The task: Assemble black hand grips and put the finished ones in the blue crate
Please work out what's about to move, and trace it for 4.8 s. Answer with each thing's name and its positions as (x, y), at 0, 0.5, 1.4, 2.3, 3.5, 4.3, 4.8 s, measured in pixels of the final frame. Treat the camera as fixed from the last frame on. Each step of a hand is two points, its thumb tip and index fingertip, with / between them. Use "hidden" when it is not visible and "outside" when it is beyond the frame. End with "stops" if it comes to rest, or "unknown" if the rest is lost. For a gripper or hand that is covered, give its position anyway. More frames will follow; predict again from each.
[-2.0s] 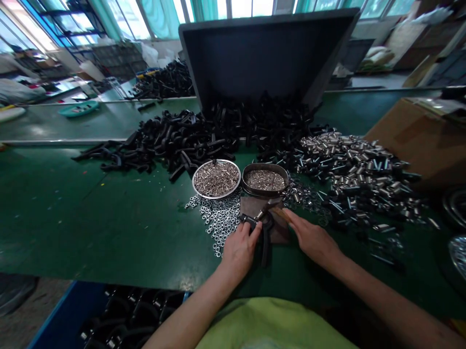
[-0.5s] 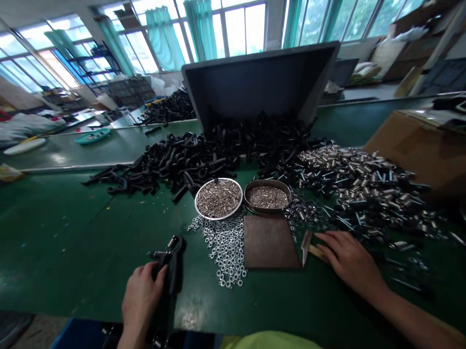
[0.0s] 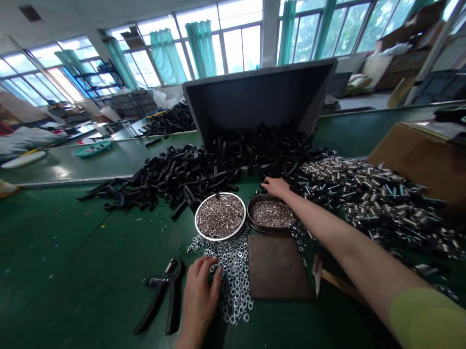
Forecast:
black grip handle with adjuster slot: hidden (274, 213) (209, 289) (242, 295) (282, 310) (285, 305) (292, 313)
silver coil spring: hidden hidden hidden (304, 268) (289, 288) (292, 279) (282, 275)
left hand: (220, 268)/(218, 261) (256, 248)/(256, 240) (205, 291)/(215, 287) (268, 291)/(260, 283) (303, 306)/(290, 300) (293, 291)/(295, 300) (303, 298)/(301, 308)
right hand: (262, 185)/(264, 183) (283, 220)/(281, 220) (316, 233)/(315, 227) (298, 271)/(292, 264) (286, 290)/(283, 290) (335, 270)/(334, 272) (301, 295)/(293, 292)

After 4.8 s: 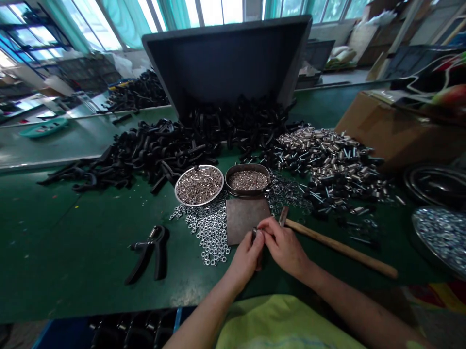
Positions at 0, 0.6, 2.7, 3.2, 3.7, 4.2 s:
black grip handle with adjuster slot: (256, 244) (241, 246) (231, 232) (243, 231) stops
silver coil spring: (250, 221) (242, 220) (228, 211) (246, 217) stops
left hand: (263, 232)/(264, 242) (234, 220)/(249, 233) (232, 222)/(228, 222) (251, 240)/(239, 225) stops
right hand: (263, 232)/(258, 231) (305, 193)/(303, 191) (243, 220)/(242, 224) (221, 193)/(220, 195) (205, 184)/(206, 187) (239, 208)/(240, 211)

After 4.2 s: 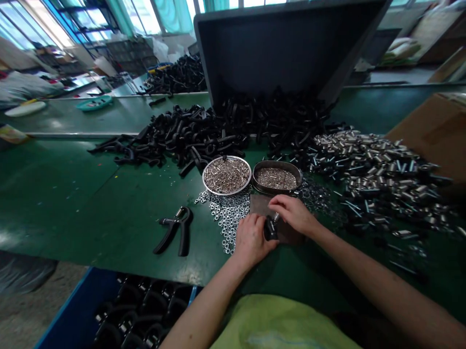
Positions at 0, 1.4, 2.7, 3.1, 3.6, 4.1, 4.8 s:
wooden-handled hammer: hidden hidden hidden hidden (364, 252) (339, 250) (382, 272)
black grip handle with adjuster slot: (269, 230) (270, 231) (268, 222) (270, 233) (270, 230) (269, 230) (273, 221)
silver coil spring: (276, 217) (277, 217) (271, 207) (278, 218) (278, 218) (278, 217) (281, 206)
left hand: (276, 242)/(267, 223) (277, 243)/(274, 217) (274, 225)/(270, 211) (279, 245)/(275, 220) (279, 244)/(270, 224) (279, 245)/(270, 223) (290, 234)/(274, 217)
right hand: (269, 205)/(269, 208) (273, 181)/(273, 182) (278, 216)/(277, 215) (292, 223)/(290, 222) (335, 235)/(326, 229) (319, 235)/(305, 222) (306, 233)/(301, 215)

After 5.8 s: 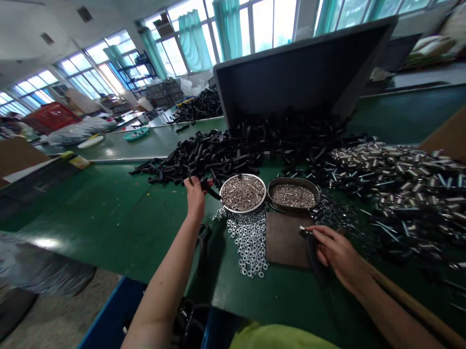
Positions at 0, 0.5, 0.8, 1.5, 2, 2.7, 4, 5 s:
black grip handle with adjuster slot: (315, 257) (303, 290) (305, 292) (300, 288) (302, 285) (293, 264) stops
black hooked grip handle: (208, 189) (273, 266) (275, 268) (277, 265) (281, 266) (272, 252) stops
silver coil spring: (303, 230) (297, 238) (295, 244) (292, 244) (296, 251) (286, 235) stops
left hand: (196, 177)/(201, 178) (308, 276)/(282, 241) (311, 275)/(287, 243) (304, 277)/(280, 233) (305, 280)/(290, 237) (244, 205)/(243, 204) (265, 229)/(263, 232) (295, 240)/(291, 236)
right hand: (312, 231)/(305, 232) (303, 255)/(297, 257) (303, 259)/(297, 259) (289, 250)/(295, 260) (292, 250)/(294, 253) (252, 200)/(254, 201) (291, 228)/(287, 229) (356, 226)/(355, 226)

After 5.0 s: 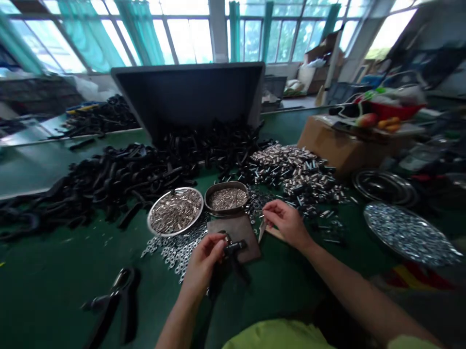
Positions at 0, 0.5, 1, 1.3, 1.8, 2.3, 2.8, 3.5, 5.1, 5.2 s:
wooden-handled hammer: (280, 236) (280, 236) (280, 236) (280, 236) (280, 236) (280, 236) (276, 236) (269, 238) stops
black grip handle with adjuster slot: (237, 264) (237, 264) (237, 264) (237, 264) (237, 264) (237, 264) (236, 263) (236, 262) hidden (216, 258)
black hooked grip handle: (218, 264) (218, 264) (218, 264) (218, 264) (218, 264) (218, 264) (217, 263) (220, 256) hidden (236, 259)
adjusting screw with black knob: (241, 245) (241, 245) (241, 245) (241, 245) (241, 245) (241, 245) (239, 244) (241, 243) hidden (212, 240)
right hand: (264, 210)/(265, 211) (380, 181)/(379, 182) (396, 170)/(397, 168) (303, 187)/(304, 184) (226, 222)/(227, 223) (222, 225)/(223, 228) (234, 231)/(231, 227) (256, 230)/(247, 221) (234, 206)/(232, 207) (227, 202)/(225, 204)

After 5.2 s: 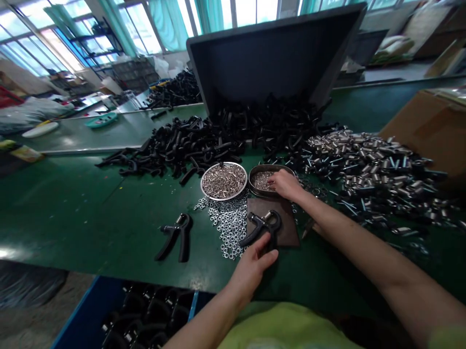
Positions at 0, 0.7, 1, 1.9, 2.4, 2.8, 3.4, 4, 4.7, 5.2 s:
wooden-handled hammer: (320, 232) (320, 232) (320, 232) hidden hidden hidden (359, 262) (323, 233) (310, 250) (323, 248)
black grip handle with adjuster slot: (253, 233) (255, 231) (255, 231) (255, 231) (257, 230) (262, 228) (263, 229) (263, 226) (257, 225) (245, 223)
black hooked grip handle: (273, 239) (272, 240) (272, 240) (272, 240) (272, 240) (272, 240) (274, 239) (274, 238) (273, 240) (258, 232)
silver coil spring: (267, 215) (268, 215) (268, 215) (268, 215) (268, 215) (268, 216) (270, 214) (269, 214) (268, 214) (253, 210)
left hand: (277, 251)/(272, 234) (262, 180)/(261, 180) (261, 179)/(261, 180) (249, 215)/(245, 219) (249, 225)/(245, 228) (265, 225)/(262, 226) (270, 225)/(267, 222) (270, 225)/(265, 218) (259, 236)/(255, 234) (241, 228)/(238, 226)
right hand: (272, 185)/(270, 186) (277, 175)/(275, 177) (276, 179)/(275, 180) (270, 211)/(272, 210) (272, 211)/(272, 212) (271, 212)/(271, 211) (337, 250)/(342, 245) (308, 222)/(296, 207) (303, 243)/(289, 228) (313, 243)/(304, 226)

